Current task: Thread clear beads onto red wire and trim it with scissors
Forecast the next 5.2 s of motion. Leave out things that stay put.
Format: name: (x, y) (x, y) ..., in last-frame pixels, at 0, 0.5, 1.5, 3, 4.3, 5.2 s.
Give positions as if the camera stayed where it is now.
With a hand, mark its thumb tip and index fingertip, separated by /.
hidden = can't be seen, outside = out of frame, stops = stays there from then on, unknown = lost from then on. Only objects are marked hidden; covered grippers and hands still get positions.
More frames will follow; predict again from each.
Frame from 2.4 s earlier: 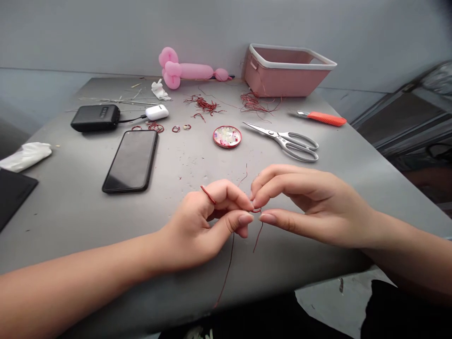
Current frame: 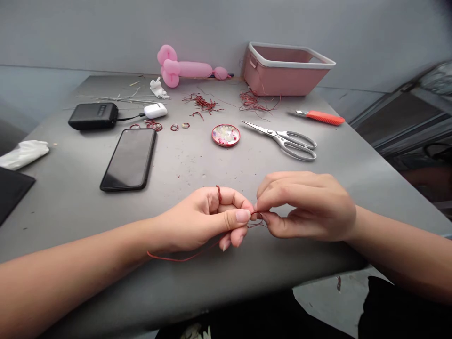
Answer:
red wire: (254, 216) (262, 224) (258, 206) (253, 212) (251, 204) (247, 199)
left hand: (261, 214)/(251, 222) (260, 225)/(256, 232) (253, 213)/(257, 215) (264, 210)/(245, 214) (261, 199)/(245, 206) (244, 214)/(253, 218)
right hand: (260, 210)/(260, 222) (272, 190)/(271, 196) (280, 225)/(286, 259) (254, 214)/(256, 216) (250, 203)/(250, 205) (250, 202)/(252, 207)

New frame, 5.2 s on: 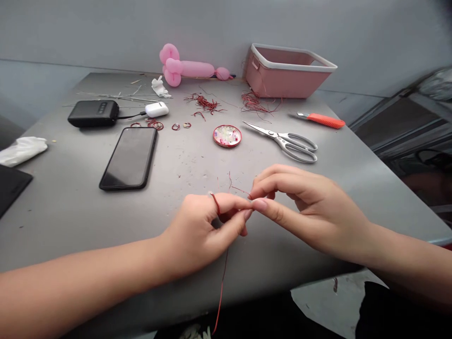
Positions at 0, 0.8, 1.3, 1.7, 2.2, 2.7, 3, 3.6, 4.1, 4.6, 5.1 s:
red wire: (249, 200) (256, 201) (254, 204) (255, 210) (258, 216) (256, 210) (255, 208) (262, 215) (250, 206) (248, 192) (261, 207)
left hand: (246, 215)/(255, 220) (254, 206)/(255, 211) (249, 206)/(244, 207) (251, 208)/(247, 211) (272, 214)/(249, 219) (272, 210)/(245, 215) (261, 203)/(245, 211) (274, 218)/(259, 227) (245, 210)/(248, 221) (239, 200)/(248, 203) (257, 211)/(263, 215)
right hand: (253, 203)/(254, 208) (270, 223)/(283, 242) (275, 205)/(263, 207) (263, 225)/(256, 216) (260, 211)/(265, 223) (261, 210)/(254, 211) (261, 214)/(257, 212) (261, 205)/(264, 217) (263, 212)/(254, 219) (274, 222)/(258, 226) (295, 237)/(286, 257)

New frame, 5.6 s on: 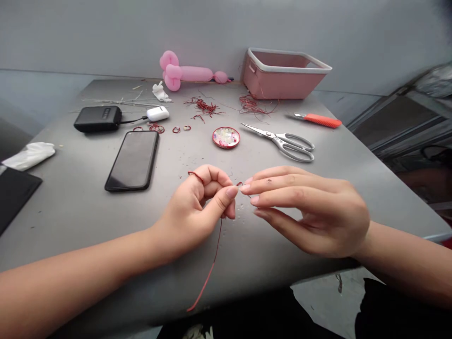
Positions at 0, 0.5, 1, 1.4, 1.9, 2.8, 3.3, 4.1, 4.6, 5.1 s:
red wire: (239, 185) (253, 214) (256, 216) (256, 213) (252, 207) (254, 212) (261, 220) (250, 200) (250, 202) (239, 188)
left hand: (238, 188)/(230, 193) (249, 214)/(244, 216) (259, 211)/(248, 216) (274, 218)/(249, 226) (257, 199)/(243, 214) (262, 204)/(245, 218) (261, 225)/(271, 243) (243, 207)/(261, 216) (240, 211)/(259, 213) (238, 195)/(236, 198)
right hand: (266, 214)/(254, 216) (254, 221)/(257, 218) (258, 212)/(256, 220) (258, 218)/(269, 233) (261, 206)/(255, 209) (261, 204)/(260, 213) (259, 208)/(259, 219) (271, 220)/(258, 234) (274, 218)/(263, 237) (254, 235)/(251, 221)

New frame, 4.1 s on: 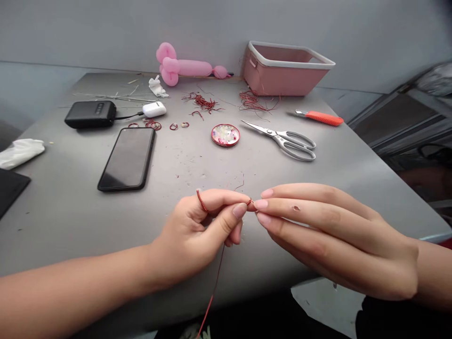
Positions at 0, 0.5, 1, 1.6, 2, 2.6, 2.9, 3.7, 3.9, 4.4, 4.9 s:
red wire: (251, 202) (250, 205) (239, 189) (254, 215) (257, 219) (255, 215) (255, 216) (244, 207) (248, 212) (258, 212) (245, 199)
left hand: (244, 210)/(263, 219) (240, 214)/(260, 217) (237, 197)/(235, 200) (253, 214)/(244, 220) (272, 223)/(248, 226) (263, 206)/(245, 217) (265, 209)/(246, 219) (246, 225)/(252, 242) (243, 221)/(246, 238) (255, 217)/(260, 223) (256, 201)/(239, 206)
right hand: (273, 224)/(259, 239) (277, 222)/(265, 244) (255, 240)/(252, 226) (258, 219)/(254, 220) (260, 218)/(266, 226) (261, 210)/(255, 215) (257, 216)/(255, 217) (250, 219)/(246, 217) (252, 212)/(249, 216) (277, 217)/(277, 240) (260, 233)/(259, 234)

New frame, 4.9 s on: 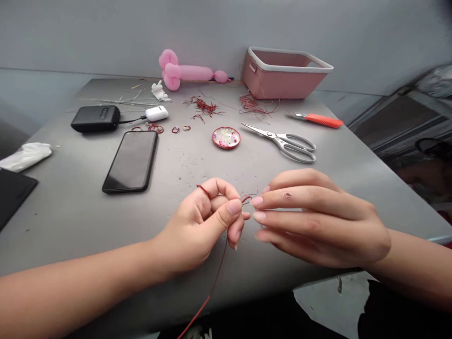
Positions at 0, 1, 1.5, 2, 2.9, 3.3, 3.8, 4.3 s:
red wire: (246, 200) (252, 212) (258, 221) (250, 207) (254, 206) (254, 214) (258, 218) (252, 207)
left hand: (255, 201)/(240, 207) (261, 204)/(245, 215) (272, 218)/(249, 226) (246, 209)/(237, 216) (254, 209)/(257, 216) (248, 224)/(261, 232) (265, 225)/(264, 233) (259, 208)/(244, 209)
right hand: (261, 233)/(259, 234) (254, 215)/(256, 217) (257, 222)/(262, 233) (253, 206)/(251, 198) (273, 214)/(265, 224) (266, 211)/(259, 222) (274, 232)/(274, 251) (285, 233)/(275, 239)

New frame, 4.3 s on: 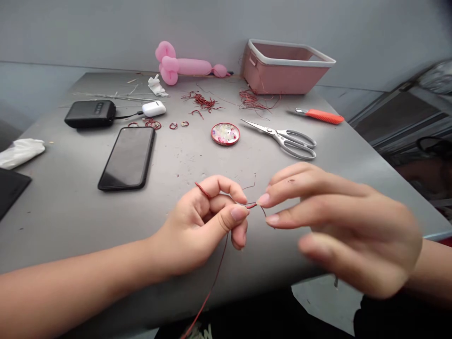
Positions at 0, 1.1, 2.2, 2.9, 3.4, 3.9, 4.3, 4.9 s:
red wire: (251, 204) (257, 215) (253, 208) (253, 206) (254, 219) (255, 216) (251, 215) (256, 225)
left hand: (258, 206)/(244, 207) (273, 216)/(248, 222) (260, 197)/(244, 212) (260, 198)/(247, 212) (253, 208)/(246, 221) (256, 204)/(250, 219) (260, 205)/(251, 222) (281, 236)/(257, 240)
right hand: (286, 231)/(276, 238) (260, 212)/(266, 224) (263, 211)/(260, 218) (261, 198)/(254, 210) (254, 228)/(258, 227) (254, 209)/(261, 221) (266, 196)/(254, 217) (259, 224)/(267, 241)

